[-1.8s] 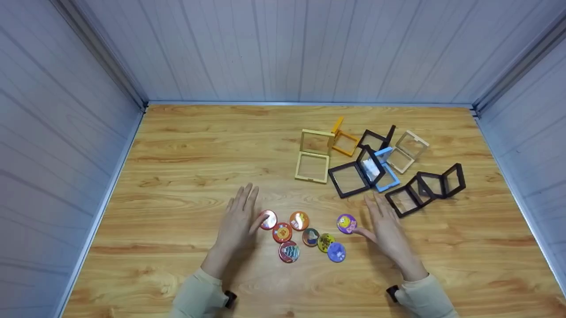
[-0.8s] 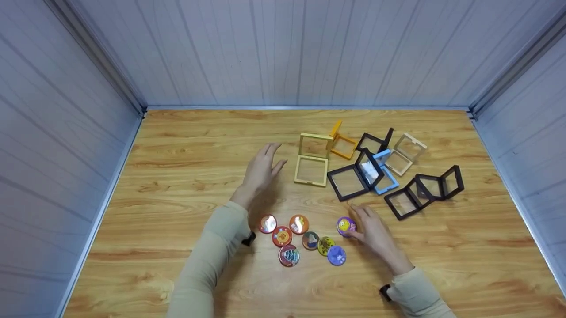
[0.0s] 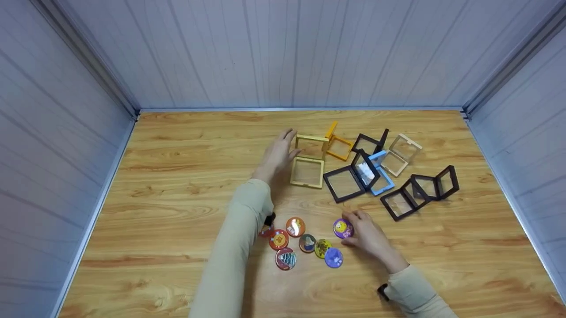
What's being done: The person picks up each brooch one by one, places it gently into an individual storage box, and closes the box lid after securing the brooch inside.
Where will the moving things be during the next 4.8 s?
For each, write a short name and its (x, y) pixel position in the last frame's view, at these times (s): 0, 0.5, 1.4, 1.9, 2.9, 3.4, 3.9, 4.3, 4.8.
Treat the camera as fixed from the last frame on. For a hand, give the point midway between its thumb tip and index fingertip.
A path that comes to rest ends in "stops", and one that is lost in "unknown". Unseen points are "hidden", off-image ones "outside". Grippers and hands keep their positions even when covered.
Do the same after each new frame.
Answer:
pale yellow hinged display box: (309, 163) (309, 164) (309, 166) (307, 169) (299, 180) (297, 185) stops
purple brooch with yellow figure: (343, 228) (343, 228) (343, 229) (343, 229) (335, 224) (325, 215) (315, 204) (308, 197) (302, 193)
left hand: (295, 137) (300, 138) (298, 142) (293, 146) (281, 161) (278, 167) stops
right hand: (340, 226) (340, 227) (338, 228) (338, 229) (330, 223) (319, 214) (310, 203) (303, 197) (298, 193)

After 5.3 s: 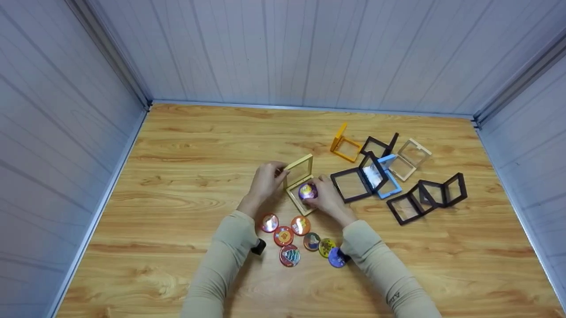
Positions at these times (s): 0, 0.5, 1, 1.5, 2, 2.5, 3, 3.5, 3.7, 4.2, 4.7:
left hand: (286, 169) (286, 168) (286, 169) (287, 169) (288, 171) (293, 180) (299, 193) (302, 201) (303, 203) stops
right hand: (303, 191) (302, 191) (311, 192) (317, 196) stops

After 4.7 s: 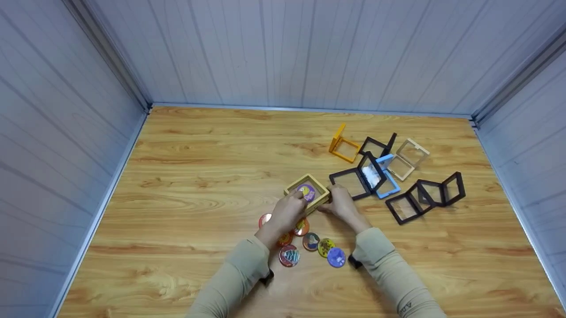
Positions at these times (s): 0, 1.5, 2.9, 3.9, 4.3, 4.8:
pale yellow hinged display box: (307, 193) (307, 193) (292, 184) (269, 175) (262, 171) (247, 167)
purple brooch with yellow figure: (306, 193) (305, 192) (292, 183) (269, 173) (261, 170) (248, 165)
left hand: (302, 207) (305, 208) (283, 195) (258, 184) (247, 179) (235, 176)
right hand: (317, 200) (329, 191) (385, 173) (378, 174) (376, 173) (371, 171)

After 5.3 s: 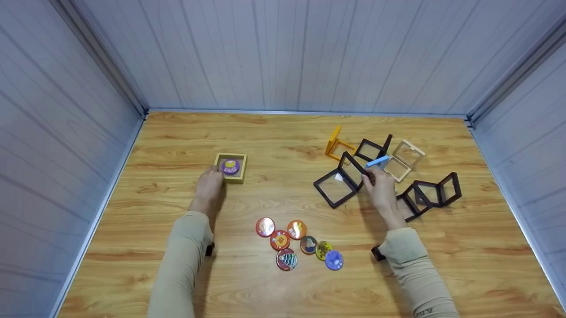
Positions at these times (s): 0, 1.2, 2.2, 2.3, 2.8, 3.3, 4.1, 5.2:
pale yellow hinged display box: (230, 168) (212, 164) stops
purple brooch with yellow figure: (231, 166) (213, 163) stops
large black hinged display box: (341, 182) (323, 190) (319, 196) stops
orange round brooch: (297, 230) (297, 230) (297, 230) (297, 230) (297, 230) (297, 230) (298, 229) (305, 216)
left hand: (218, 179) (201, 177) unknown
right hand: (360, 171) (341, 177) (336, 183) stops

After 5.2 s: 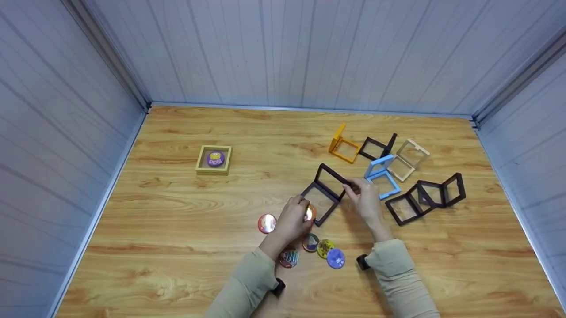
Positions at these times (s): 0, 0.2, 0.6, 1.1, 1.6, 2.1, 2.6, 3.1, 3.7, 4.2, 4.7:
orange round brooch: (308, 214) (310, 210) (315, 204) stops
left hand: (308, 210) (310, 207) (315, 202) (316, 199) (316, 198) (304, 203) (299, 204) stops
right hand: (341, 182) (341, 181) (341, 182) (340, 182) (341, 182) (340, 182) (338, 185) (330, 194) (321, 209) (317, 214) (317, 214)

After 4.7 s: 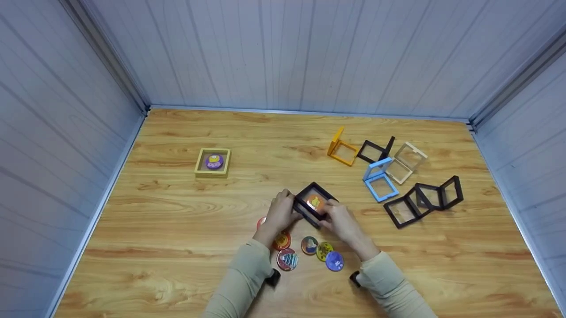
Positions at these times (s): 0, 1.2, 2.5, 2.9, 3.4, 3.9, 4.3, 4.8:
large black hinged display box: (315, 204) (315, 205) (316, 206) (314, 206) (308, 203) (297, 195) (289, 189) (279, 181)
orange round brooch: (315, 203) (315, 203) (314, 204) (313, 204) (307, 201) (296, 194) (288, 188) (278, 180)
light blue hinged display box: (379, 180) (379, 180) (379, 180) (379, 181) (379, 181) (375, 184) (369, 188) (358, 192)
left hand: (297, 207) (298, 203) (303, 207) (302, 209) (297, 207) (286, 199) (278, 195) (270, 187)

